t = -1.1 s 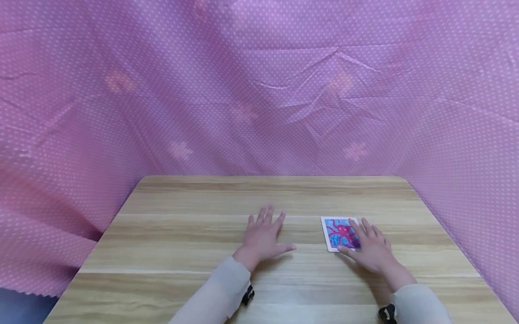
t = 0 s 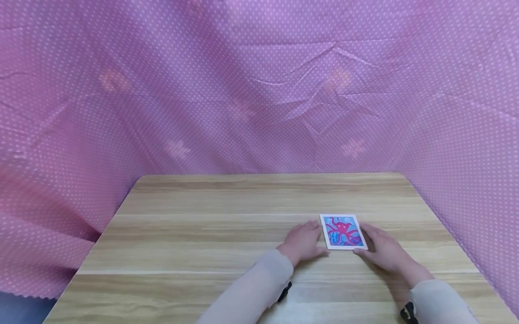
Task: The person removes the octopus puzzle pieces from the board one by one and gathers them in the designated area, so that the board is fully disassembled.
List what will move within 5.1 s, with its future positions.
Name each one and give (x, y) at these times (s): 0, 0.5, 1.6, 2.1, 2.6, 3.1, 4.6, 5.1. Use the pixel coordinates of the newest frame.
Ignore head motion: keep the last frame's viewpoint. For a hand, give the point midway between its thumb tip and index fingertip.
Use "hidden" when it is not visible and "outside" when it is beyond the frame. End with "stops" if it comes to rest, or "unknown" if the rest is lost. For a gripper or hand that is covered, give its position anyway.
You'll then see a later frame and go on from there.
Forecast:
white square octopus puzzle board: (343, 232) (343, 232) (307, 234) (293, 238) (282, 243) (276, 248) (275, 251) (275, 252)
light blue corner puzzle piece: (329, 221) (329, 222) (296, 223) (283, 226) (272, 231) (266, 236) (264, 239) (264, 239)
blue edge puzzle piece with pink patch: (340, 221) (340, 221) (307, 223) (293, 226) (283, 231) (277, 235) stops
blue corner puzzle piece with tentacle tip: (350, 221) (351, 222) (316, 223) (303, 227) (293, 232) (289, 235) stops
blue puzzle piece with pink tentacles: (332, 230) (332, 231) (298, 232) (283, 236) (273, 241) (267, 246) stops
pink octopus face puzzle piece: (342, 229) (342, 231) (308, 231) (294, 235) (283, 240) (278, 244) stops
left hand: (323, 239) (324, 240) (288, 241) (274, 245) (263, 250) (256, 255) (259, 258) (260, 259)
right hand: (352, 236) (352, 238) (318, 238) (304, 243) (294, 248) (288, 253) (282, 240) (263, 238)

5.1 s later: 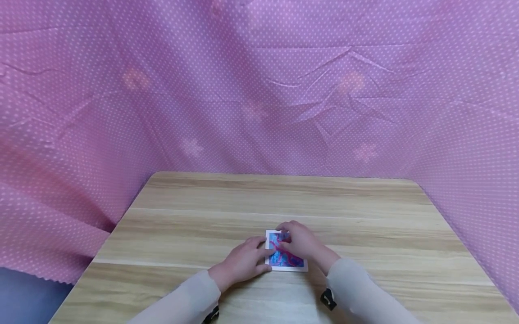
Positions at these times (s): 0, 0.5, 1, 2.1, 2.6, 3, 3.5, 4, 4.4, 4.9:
light blue corner puzzle piece: (274, 238) (273, 238) (274, 238) (275, 237) (295, 231) (308, 230) (311, 229) (311, 230) (312, 235) (312, 235)
right hand: (273, 237) (267, 238) (267, 239) (273, 234) (292, 227) (305, 226) (308, 224) (309, 224) (304, 223) (288, 230)

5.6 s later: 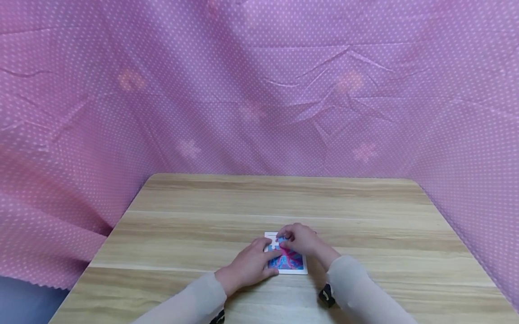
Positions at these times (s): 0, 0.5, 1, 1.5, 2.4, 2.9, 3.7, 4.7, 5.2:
blue edge puzzle piece with pink patch: (282, 240) (284, 239) (284, 239) (284, 235) (319, 232) (326, 235) (326, 235) hidden hidden
right hand: (275, 241) (275, 242) (279, 237) (282, 233) (316, 230) (323, 233) (327, 232) (295, 237) (288, 243)

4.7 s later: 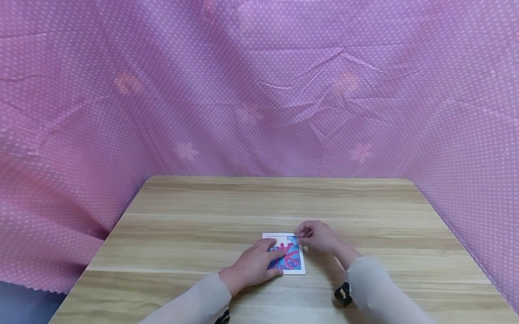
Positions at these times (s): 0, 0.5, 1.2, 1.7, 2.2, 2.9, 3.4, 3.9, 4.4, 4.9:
blue corner puzzle piece with tentacle tip: (293, 240) (294, 241) (295, 239) (292, 236) (299, 231) (330, 232) (342, 238) stops
right hand: (293, 238) (286, 245) (287, 244) (290, 235) (296, 228) (328, 229) (340, 235) (343, 237) (342, 234) (319, 222)

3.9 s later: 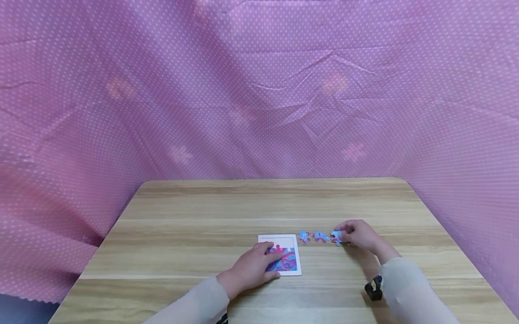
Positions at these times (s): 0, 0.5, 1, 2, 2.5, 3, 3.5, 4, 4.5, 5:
white square octopus puzzle board: (279, 254) (278, 252) (271, 243) (268, 236) (269, 239) (274, 249) (272, 246) (270, 244) stops
blue puzzle piece with pink tentacles: hidden hidden hidden (258, 234) (259, 237) (263, 247) (264, 246) (271, 234) (294, 232) (298, 238)
right hand: (334, 234) (333, 231) (310, 220) (262, 226) (259, 234) (263, 244) (264, 241) (274, 231) (296, 230) (301, 234)

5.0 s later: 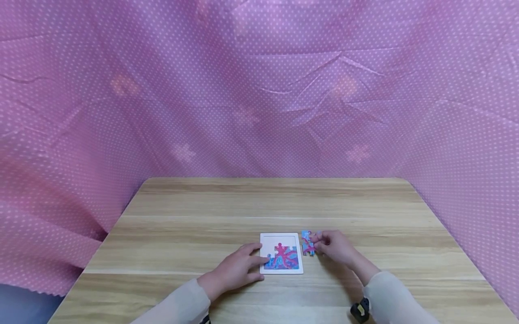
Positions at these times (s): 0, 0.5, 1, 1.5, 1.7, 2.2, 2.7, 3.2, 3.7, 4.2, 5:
white square octopus puzzle board: (281, 253) (281, 253) (283, 253) (284, 259) (284, 261) (286, 265) stops
blue puzzle piece with pink tentacles: (308, 248) (309, 251) (313, 258) stops
pink octopus face puzzle piece: (281, 250) (281, 250) (281, 250) (281, 250) (281, 250) (286, 263) (287, 259) (304, 254) (323, 255) (330, 257) (330, 264)
right hand: (310, 244) (310, 245) (302, 242) (285, 248) (283, 252) (283, 257) (284, 252) (302, 246) (322, 248) (327, 251) (324, 253)

